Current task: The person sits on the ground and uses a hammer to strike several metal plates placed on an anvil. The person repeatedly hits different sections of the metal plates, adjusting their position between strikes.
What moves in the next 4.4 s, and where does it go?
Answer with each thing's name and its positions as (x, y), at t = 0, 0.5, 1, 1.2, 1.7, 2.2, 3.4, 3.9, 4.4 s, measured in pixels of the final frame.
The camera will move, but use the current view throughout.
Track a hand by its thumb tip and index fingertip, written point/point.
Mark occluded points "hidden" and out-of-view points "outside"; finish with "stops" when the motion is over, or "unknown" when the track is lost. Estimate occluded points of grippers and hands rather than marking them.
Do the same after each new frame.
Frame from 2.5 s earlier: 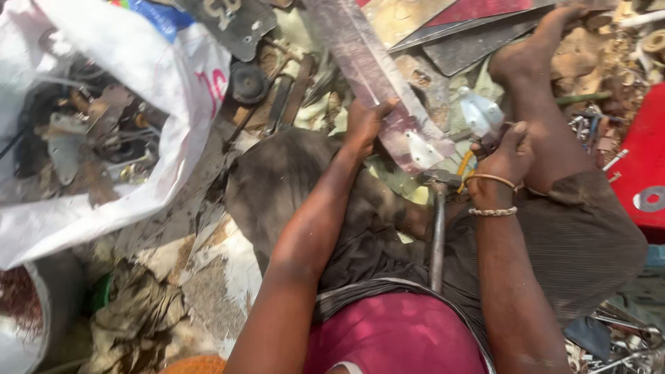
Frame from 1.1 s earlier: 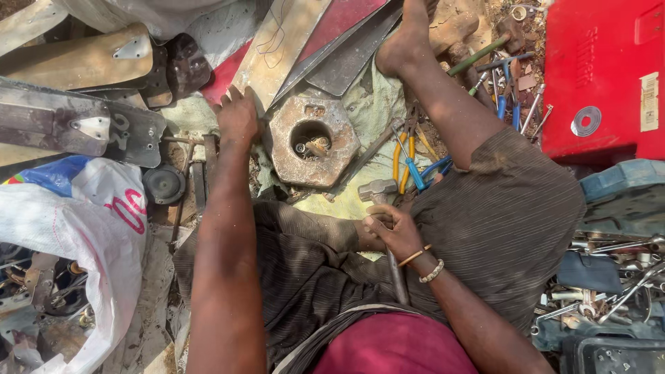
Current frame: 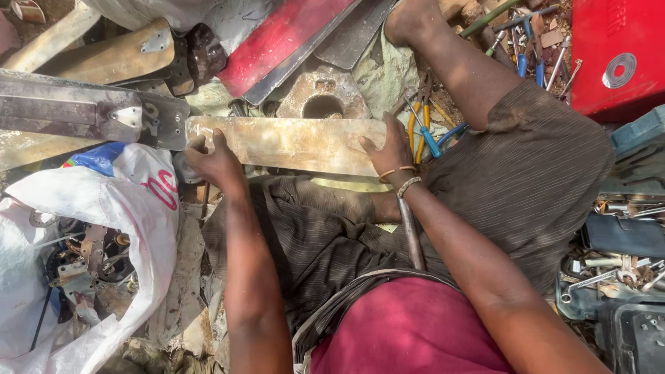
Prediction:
worn beige fan blade: (289, 145) (269, 136) (262, 132) (261, 132) (266, 130) (273, 133) (277, 135) (253, 130) (245, 125)
left hand: (214, 132)/(198, 140) (245, 154)/(215, 154) (239, 151)/(214, 157) (239, 149)/(214, 155) (240, 147)/(218, 153) (243, 147)/(223, 153) (263, 144)/(264, 145) (253, 135)/(248, 131) (268, 130)/(253, 125)
right hand: (366, 141)/(385, 117) (356, 111)/(362, 99) (334, 84)/(338, 83) (319, 89)/(320, 82) (349, 82)/(354, 78) (366, 92)/(368, 87) outside (413, 218)/(432, 195) (379, 195)/(382, 196)

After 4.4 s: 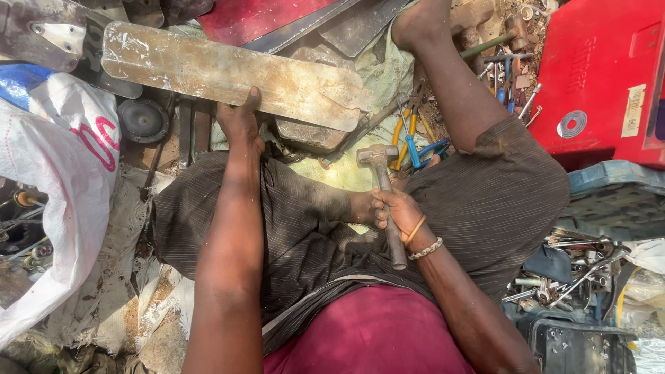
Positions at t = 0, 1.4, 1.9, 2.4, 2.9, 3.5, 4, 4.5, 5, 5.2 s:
worn beige fan blade: (235, 75) (238, 63) (241, 57) (244, 72) (243, 65) (239, 59) (262, 63) (265, 70) (264, 76) (258, 64)
steel hammer: (387, 197) (430, 49) (409, 124) (608, 89) (617, 60) (558, 61) (405, 144) (597, 43) (605, 24) (371, 76)
left hand: (258, 86)/(237, 75) (265, 83)/(248, 78) (254, 81)/(243, 87) (260, 79)/(241, 72) (258, 81)/(244, 79) (258, 78)/(239, 70) (252, 79)/(228, 79) (250, 86)/(228, 94) (249, 87)/(226, 96) (249, 85)/(220, 94)
right hand: (376, 185)/(377, 186) (402, 117)/(418, 107) (392, 163)/(399, 159) (505, 69)/(540, 65) (474, 73)/(476, 85) (419, 76)/(438, 75) (382, 168)/(390, 167) (482, 21)/(496, 27) (460, 38)/(462, 57) (361, 124)/(375, 116)

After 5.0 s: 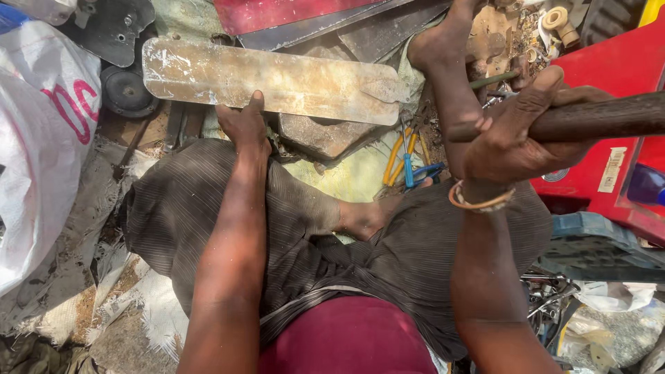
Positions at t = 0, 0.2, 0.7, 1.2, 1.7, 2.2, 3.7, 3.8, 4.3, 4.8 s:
worn beige fan blade: (272, 81) (269, 69) (276, 69) (282, 76) (282, 76) (282, 76) (300, 78) (301, 81) (298, 69) (286, 76)
steel hammer: (623, 114) (385, 106) (389, 122) (369, 216) (366, 217) (368, 222) (377, 225) stops
steel chisel: hidden hidden hidden hidden hidden hidden (233, 118) (222, 131) (212, 70) (273, 28)
left hand: (260, 93)/(232, 97) (260, 91)/(226, 94) (261, 90)/(231, 91) (133, 100)/(140, 101) (188, 151)/(161, 145) (242, 113)/(215, 111) (232, 128)/(229, 138) (214, 140)/(218, 147) (265, 101)/(244, 74) (307, 48)/(294, 34)
right hand: (492, 98)/(489, 115) (371, 153)/(386, 147) (381, 169)/(390, 164) (355, 238)/(360, 231) (360, 240)/(373, 228) (355, 240)/(368, 225) (410, 116)/(420, 113) (414, 114)/(424, 108) (378, 106)/(423, 76) (349, 128)/(366, 84)

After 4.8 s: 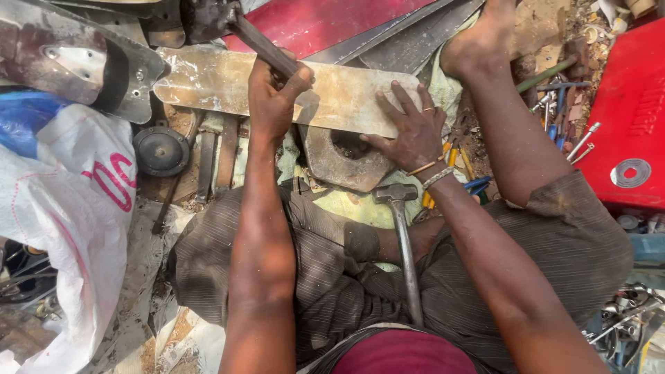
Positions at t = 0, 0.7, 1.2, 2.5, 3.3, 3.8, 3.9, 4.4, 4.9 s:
worn beige fan blade: (291, 91) (257, 54) (264, 77) (265, 95) (277, 106) stops
steel hammer: (404, 244) (404, 244) (404, 244) (404, 244) (403, 239) (402, 236) (403, 236) (418, 240) (618, 61)
steel chisel: (268, 50) (253, 59) (281, 54) (252, 42) (351, 60) (358, 57) (359, 57) (374, 63) (383, 72)
left hand: (308, 67)/(292, 51) (305, 86)/(300, 66) (317, 71)/(307, 62) (299, 51)/(289, 38) (374, 73)/(369, 51) (376, 78)/(371, 52) (377, 79)/(372, 54) (380, 75)/(381, 61) (386, 86)/(386, 66)
right hand: (364, 143)/(380, 93) (348, 139)/(359, 108) (368, 147)/(373, 100) (375, 134)/(373, 90) (390, 247)/(407, 215) (389, 245)/(409, 207) (388, 245)/(405, 214) (410, 226)/(408, 220) (497, 95)/(546, 58)

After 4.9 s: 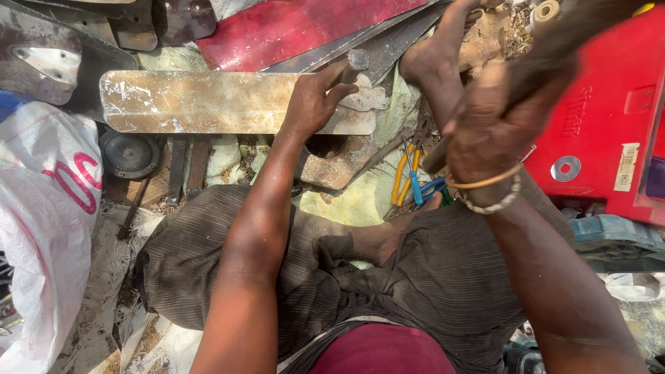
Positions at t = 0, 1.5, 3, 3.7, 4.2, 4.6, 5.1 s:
worn beige fan blade: (239, 102) (239, 102) (209, 85) (219, 96) stops
steel hammer: (551, 47) (428, 202) (399, 238) (403, 245) (407, 250) (472, 191) (457, 98)
steel chisel: (350, 71) (313, 71) (285, 44) (330, 63) (341, 69) (359, 74) (363, 93)
left hand: (354, 84)/(352, 65) (323, 67)/(321, 57) (304, 45)/(298, 35) (344, 77)/(338, 64) (349, 80)/(344, 65) (360, 87)/(356, 73) (362, 92)/(357, 77)
right hand: (452, 84)/(493, 49) (407, 210)/(412, 211) (355, 91)/(365, 82) (386, 229)/(397, 212) (390, 230)/(400, 213) (451, 204)/(459, 177) (433, 105)/(443, 71)

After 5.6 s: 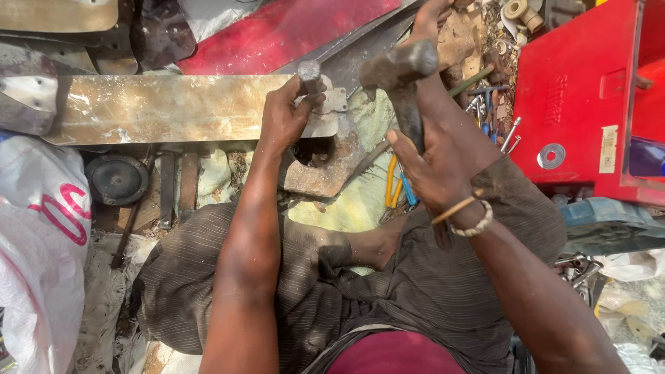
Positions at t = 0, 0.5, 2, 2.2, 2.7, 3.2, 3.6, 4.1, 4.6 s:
worn beige fan blade: (193, 108) (193, 108) (190, 79) (192, 82) (196, 81) (205, 78) stops
steel hammer: (412, 123) (385, 232) (381, 229) (381, 229) (381, 229) (399, 228) (593, 105) (595, 138) (395, 227)
steel chisel: (311, 83) (310, 65) (299, 57) (307, 61) (324, 70) (340, 75) (349, 72) (315, 56) (290, 55)
left hand: (329, 79)/(324, 65) (309, 64)/(310, 54) (318, 70)/(308, 58) (320, 73)/(312, 64) (331, 83)/(322, 67) (348, 87)/(342, 73) (352, 89)/(345, 74) (324, 72)/(318, 61) (293, 48)/(291, 44)
right hand: (397, 127)/(407, 136) (370, 195)/(379, 184) (324, 152)/(332, 101) (324, 150)/(331, 99) (328, 153)/(341, 99) (387, 218)/(388, 215) (436, 126)/(450, 101) (598, 129)/(557, 132) (386, 198)/(395, 189)

